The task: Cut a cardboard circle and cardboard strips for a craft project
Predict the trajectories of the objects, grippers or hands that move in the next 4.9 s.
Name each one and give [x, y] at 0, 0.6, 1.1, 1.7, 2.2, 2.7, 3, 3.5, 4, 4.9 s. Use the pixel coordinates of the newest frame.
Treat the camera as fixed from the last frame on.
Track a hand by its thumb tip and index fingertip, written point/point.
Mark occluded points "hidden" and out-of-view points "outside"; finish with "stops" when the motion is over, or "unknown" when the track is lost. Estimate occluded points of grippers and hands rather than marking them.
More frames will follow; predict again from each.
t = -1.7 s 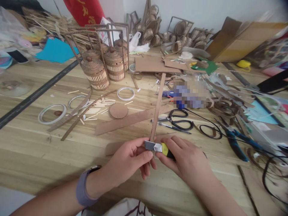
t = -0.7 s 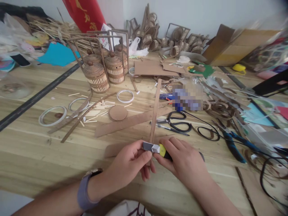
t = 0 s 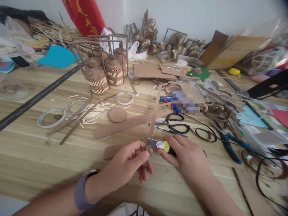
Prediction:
black and yellow utility knife: [174, 149] [171, 154] [174, 151] [170, 154] [170, 154] [174, 151] [171, 154] [169, 154] [169, 154] [184, 141]
narrow cardboard strip: [153, 126] [153, 131] [155, 132] [151, 134] [153, 135] [154, 136] [151, 139] [152, 139] [152, 136] [155, 141]
left hand: [155, 151]/[151, 157] [155, 152]/[155, 159] [156, 151]/[150, 162] [150, 152]/[152, 158] [153, 152]/[154, 159] [153, 151]/[148, 162] [150, 153]/[148, 160] [153, 150]/[149, 162] [152, 149]/[148, 161] [153, 156]/[149, 169]
right hand: [158, 149]/[164, 145] [156, 152]/[160, 147] [159, 149]/[166, 146] [155, 151]/[160, 148] [155, 152]/[161, 149] [159, 149]/[165, 146] [156, 152]/[161, 148] [155, 151]/[161, 148] [156, 150]/[160, 148] [169, 139]/[172, 136]

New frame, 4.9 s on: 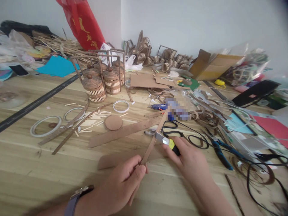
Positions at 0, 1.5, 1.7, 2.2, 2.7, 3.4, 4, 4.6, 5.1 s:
black and yellow utility knife: [177, 148] [169, 156] [173, 152] [171, 155] [171, 155] [174, 153] [177, 150] [199, 148] [181, 155]
narrow cardboard strip: [150, 149] [147, 149] [146, 149] [145, 151] [148, 152] [148, 153] [149, 154] [148, 156] [150, 157]
left hand: [148, 163]/[144, 178] [148, 154]/[151, 154] [148, 155]/[152, 156] [147, 156]/[147, 161] [148, 159]/[150, 156] [149, 159]/[149, 155] [149, 160]/[152, 159] [151, 163]/[151, 154] [153, 165]/[155, 158]
right hand: [163, 146]/[167, 143] [155, 153]/[161, 148] [161, 148]/[166, 144] [160, 150]/[162, 146] [158, 149]/[162, 146] [160, 149]/[164, 146] [164, 145]/[168, 142] [183, 140]/[186, 143] [166, 149]/[171, 145]

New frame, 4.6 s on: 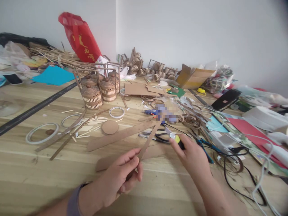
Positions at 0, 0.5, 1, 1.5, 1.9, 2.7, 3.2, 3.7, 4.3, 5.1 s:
black and yellow utility knife: [182, 143] [169, 150] [186, 141] [167, 157] [155, 160] [173, 152] [177, 163] [172, 154] [137, 179] [135, 183]
narrow cardboard strip: [142, 153] [144, 154] [143, 154] [125, 142] [121, 142] [126, 146] [123, 140] [124, 142] [116, 136] [119, 138]
left hand: [144, 156]/[145, 153] [146, 158]/[148, 156] [144, 157]/[146, 158] [135, 146]/[133, 149] [135, 146]/[131, 149] [138, 148]/[132, 153] [137, 148]/[134, 154] [131, 141]/[131, 151] [115, 130]/[119, 149] [120, 133]/[120, 153]
right hand: [170, 138]/[174, 142] [157, 146]/[162, 144] [174, 135]/[179, 138] [152, 154]/[156, 158] [140, 157]/[144, 164] [164, 150]/[169, 146] [148, 148]/[150, 153] [169, 161]/[169, 154] [128, 192]/[129, 173] [126, 196]/[127, 179]

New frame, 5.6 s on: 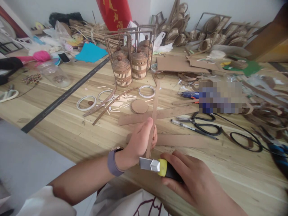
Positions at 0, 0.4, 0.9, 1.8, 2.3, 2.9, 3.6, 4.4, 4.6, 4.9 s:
black and yellow utility knife: [172, 172] [178, 164] [174, 172] [176, 168] [178, 169] [177, 168] [175, 168] [179, 166] stops
narrow cardboard strip: [153, 121] [153, 120] [154, 120] [154, 121] [155, 122] [156, 123] [158, 126] stops
left hand: [156, 115]/[153, 135] [155, 116]/[153, 136] [157, 115]/[153, 137] [156, 115]/[153, 138] [158, 117]/[154, 139] [159, 118]/[154, 140] [157, 121]/[155, 143] [156, 121]/[154, 145] [155, 122]/[154, 145] [157, 120]/[155, 145]
right hand: [161, 180]/[160, 162] [167, 169]/[165, 155] [163, 180]/[160, 162] [165, 175]/[162, 157] [168, 174]/[164, 157] [166, 175]/[163, 156] [165, 175]/[161, 157] [167, 172]/[164, 154] stops

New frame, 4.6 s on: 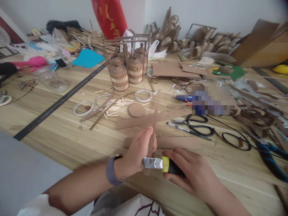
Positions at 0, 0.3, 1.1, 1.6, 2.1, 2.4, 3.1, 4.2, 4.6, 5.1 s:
black and yellow utility knife: [175, 167] [176, 167] [176, 166] [180, 162] [187, 157] [188, 156] [196, 147] [212, 148] stops
narrow cardboard strip: [153, 130] [153, 128] [154, 130] [159, 124] [171, 127] [170, 123] [169, 124] [194, 124] [200, 128] [188, 127]
left hand: [151, 125]/[151, 148] [153, 123]/[151, 148] [154, 123]/[152, 147] [160, 126]/[154, 147] [162, 144]/[159, 151] [168, 148]/[165, 154] [163, 154]/[156, 159] [177, 163]/[163, 162] [185, 161]/[173, 166] [185, 161]/[172, 163]
right hand: [164, 174]/[161, 157] [165, 173]/[162, 156] [166, 171]/[164, 155] [170, 165]/[167, 152] [175, 157]/[173, 146] [176, 156]/[174, 146] [185, 146]/[184, 138] [178, 146]/[174, 152] [185, 148]/[175, 151] [179, 147]/[169, 146]

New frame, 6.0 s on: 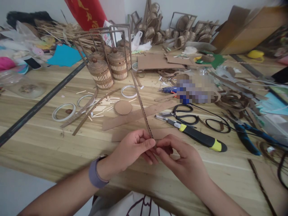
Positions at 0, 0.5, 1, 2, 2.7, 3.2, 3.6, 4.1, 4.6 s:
narrow cardboard strip: [144, 112] [144, 112] [144, 111] [150, 115] [143, 113] [155, 116] [156, 121] stops
left hand: [161, 141]/[150, 145] [162, 141]/[151, 146] [162, 140]/[151, 145] [163, 143]/[153, 148] [163, 140]/[152, 146] [162, 142]/[156, 151] [156, 151]/[152, 161] [151, 152]/[147, 159] [149, 153]/[146, 161]
right hand: [157, 147]/[155, 152] [160, 147]/[156, 152] [159, 146]/[154, 151] [163, 146]/[161, 153] [160, 145]/[158, 151] [163, 145]/[162, 153] [162, 145]/[160, 153] [159, 146]/[157, 153] [158, 147]/[157, 154]

